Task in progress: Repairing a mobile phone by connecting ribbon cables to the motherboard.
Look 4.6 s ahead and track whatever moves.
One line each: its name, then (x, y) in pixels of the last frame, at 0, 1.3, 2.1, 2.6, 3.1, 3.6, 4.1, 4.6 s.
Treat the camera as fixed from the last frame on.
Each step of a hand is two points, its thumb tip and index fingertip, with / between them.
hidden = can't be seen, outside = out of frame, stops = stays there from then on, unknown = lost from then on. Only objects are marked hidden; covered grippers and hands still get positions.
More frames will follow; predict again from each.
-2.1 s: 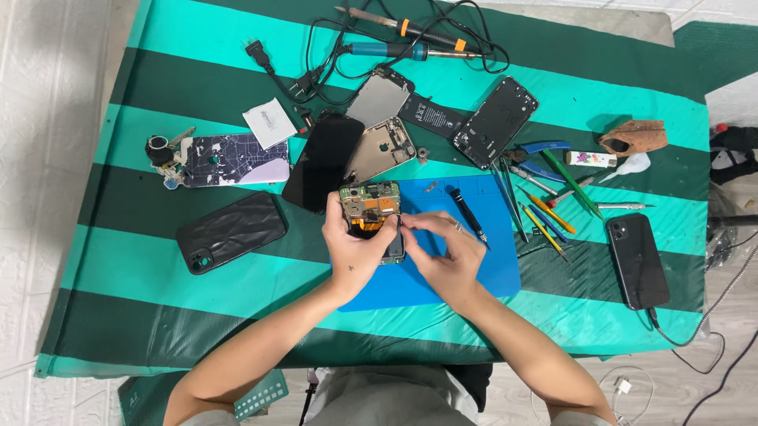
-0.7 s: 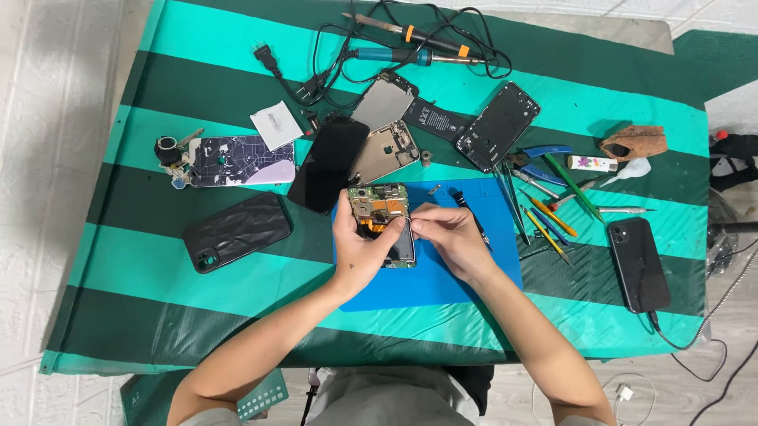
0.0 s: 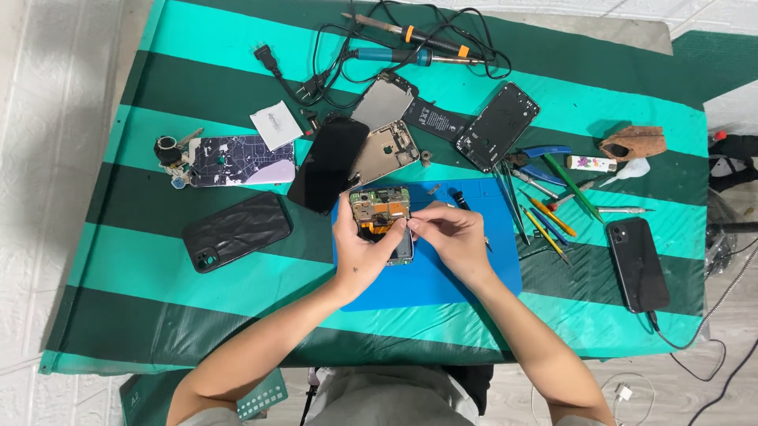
opened phone with exposed motherboard: (383, 226) (384, 225) (382, 230) (378, 229) (374, 225) (365, 217) (356, 210) (351, 204)
left hand: (402, 223)/(368, 178) (404, 224)/(382, 201) (403, 229)/(382, 220) (396, 221)/(359, 187) (389, 216)/(359, 179) (381, 204)/(339, 173) (367, 194)/(345, 177) (358, 187)/(331, 168)
right hand: (408, 224)/(410, 218) (414, 225)/(415, 220) (412, 232)/(412, 231) (406, 228)/(406, 219) (402, 231)/(399, 210) (400, 238)/(396, 216) stops

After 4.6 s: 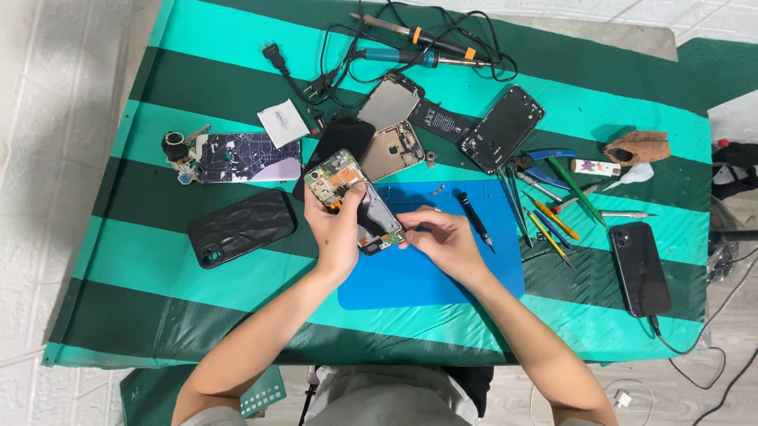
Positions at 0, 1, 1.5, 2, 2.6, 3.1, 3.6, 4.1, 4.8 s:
opened phone with exposed motherboard: (355, 202) (374, 199) (419, 167) (410, 176) (404, 177) (407, 173) (414, 174) (414, 173) (419, 183)
left hand: (362, 185)/(336, 166) (387, 192)/(355, 165) (409, 227)/(383, 170) (396, 229)/(373, 175) (394, 232)/(369, 180) (402, 230)/(373, 173) (400, 227)/(379, 171) (406, 230)/(380, 170) (409, 236)/(382, 189)
right hand: (403, 235)/(395, 216) (405, 241)/(399, 222) (417, 224)/(422, 207) (412, 233)/(416, 215) (410, 234)/(411, 218) (411, 234)/(413, 214) (413, 240)/(417, 216) (416, 236)/(418, 218) (420, 232)/(419, 224)

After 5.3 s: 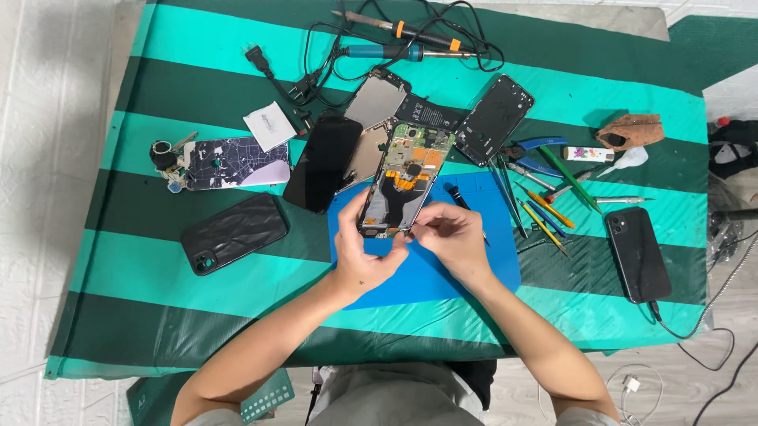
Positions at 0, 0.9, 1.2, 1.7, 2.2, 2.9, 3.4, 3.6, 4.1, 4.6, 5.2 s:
opened phone with exposed motherboard: (406, 182) (398, 178) (415, 191) (421, 196) (421, 203) (422, 201) (424, 206) (422, 205) (420, 192) (399, 188) (339, 162)
left hand: (402, 235)/(370, 192) (396, 234)/(359, 180) (402, 243)/(379, 187) (397, 245)/(383, 191) (399, 246)/(395, 202) (402, 246)/(392, 201) (399, 247)/(399, 211) (401, 246)/(397, 210) (409, 245)/(390, 174) (414, 241)/(396, 189) (393, 203)/(340, 166)
right hand: (411, 230)/(411, 220) (411, 230)/(409, 220) (447, 208)/(444, 197) (444, 207)/(444, 208) (443, 212)/(447, 213) (447, 205)/(448, 201) (449, 209)/(451, 207) (446, 205)/(447, 203) (451, 202)/(450, 190) (455, 190)/(446, 182) (436, 190)/(432, 185)

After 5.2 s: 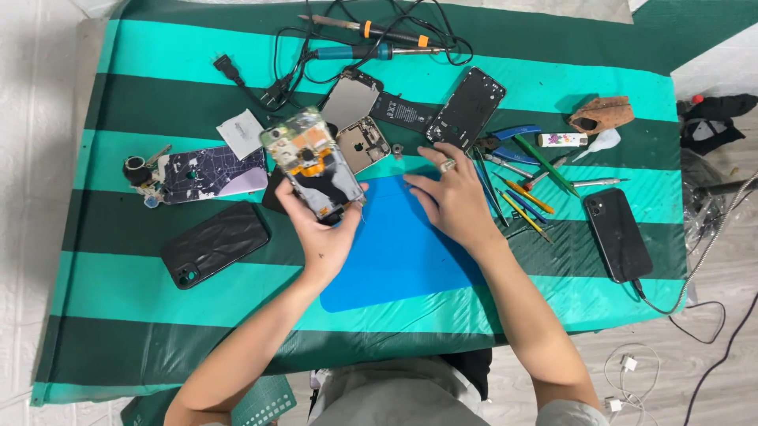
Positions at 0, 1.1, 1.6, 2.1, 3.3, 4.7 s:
opened phone with exposed motherboard: (313, 166) (358, 179) (370, 186) (373, 186) (371, 205) (367, 221)
small metal bracket: hidden (428, 175) (417, 187) (415, 192) (405, 197) (385, 214)
left hand: (371, 203)/(315, 170) (385, 226)/(354, 180) (390, 230)/(364, 181) (395, 234)/(371, 184) (397, 220)/(369, 178) (379, 216)/(355, 187)
right hand: (415, 186)/(410, 182) (431, 175)/(431, 159) (426, 189)/(425, 180) (422, 194)/(425, 190) (411, 206)/(416, 193) (394, 215)/(401, 214)

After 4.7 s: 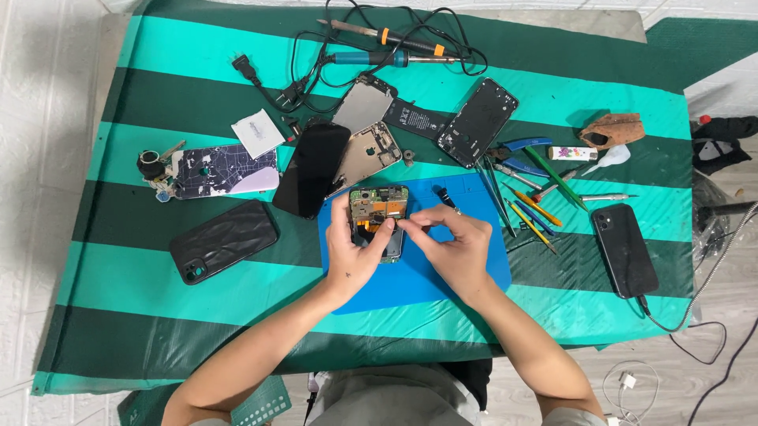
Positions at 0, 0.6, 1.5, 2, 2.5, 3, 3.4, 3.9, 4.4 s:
black precision screwdriver: (457, 204) (457, 204) (457, 204) (457, 204) (457, 204) (448, 191) (466, 167) stops
right hand: (406, 220)/(413, 218) (410, 219)/(411, 205) (408, 214)/(415, 208) (449, 196)/(441, 191) (461, 214)/(456, 173) (436, 198)/(440, 172) (448, 176)/(492, 140) stops

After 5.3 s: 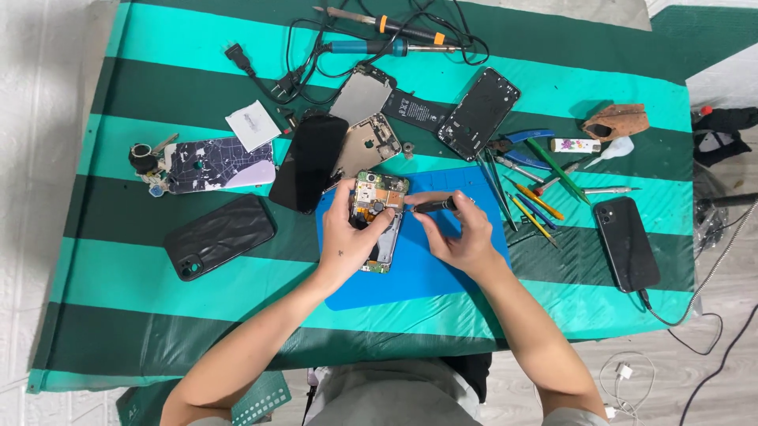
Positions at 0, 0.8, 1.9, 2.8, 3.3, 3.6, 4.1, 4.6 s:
black precision screwdriver: (431, 206) (419, 210) (411, 213) (403, 227) (406, 226) (405, 228) (409, 225) (411, 223)
left hand: (393, 209)/(373, 184) (393, 211)/(373, 186) (391, 210)/(369, 187) (402, 225)/(385, 184) stops
right hand: (414, 214)/(456, 181) (410, 216)/(431, 196) (407, 216)/(416, 204) (402, 231)/(401, 220) (397, 230)/(405, 218) (395, 232)/(400, 223) (398, 238)/(407, 214) (400, 226)/(413, 217)

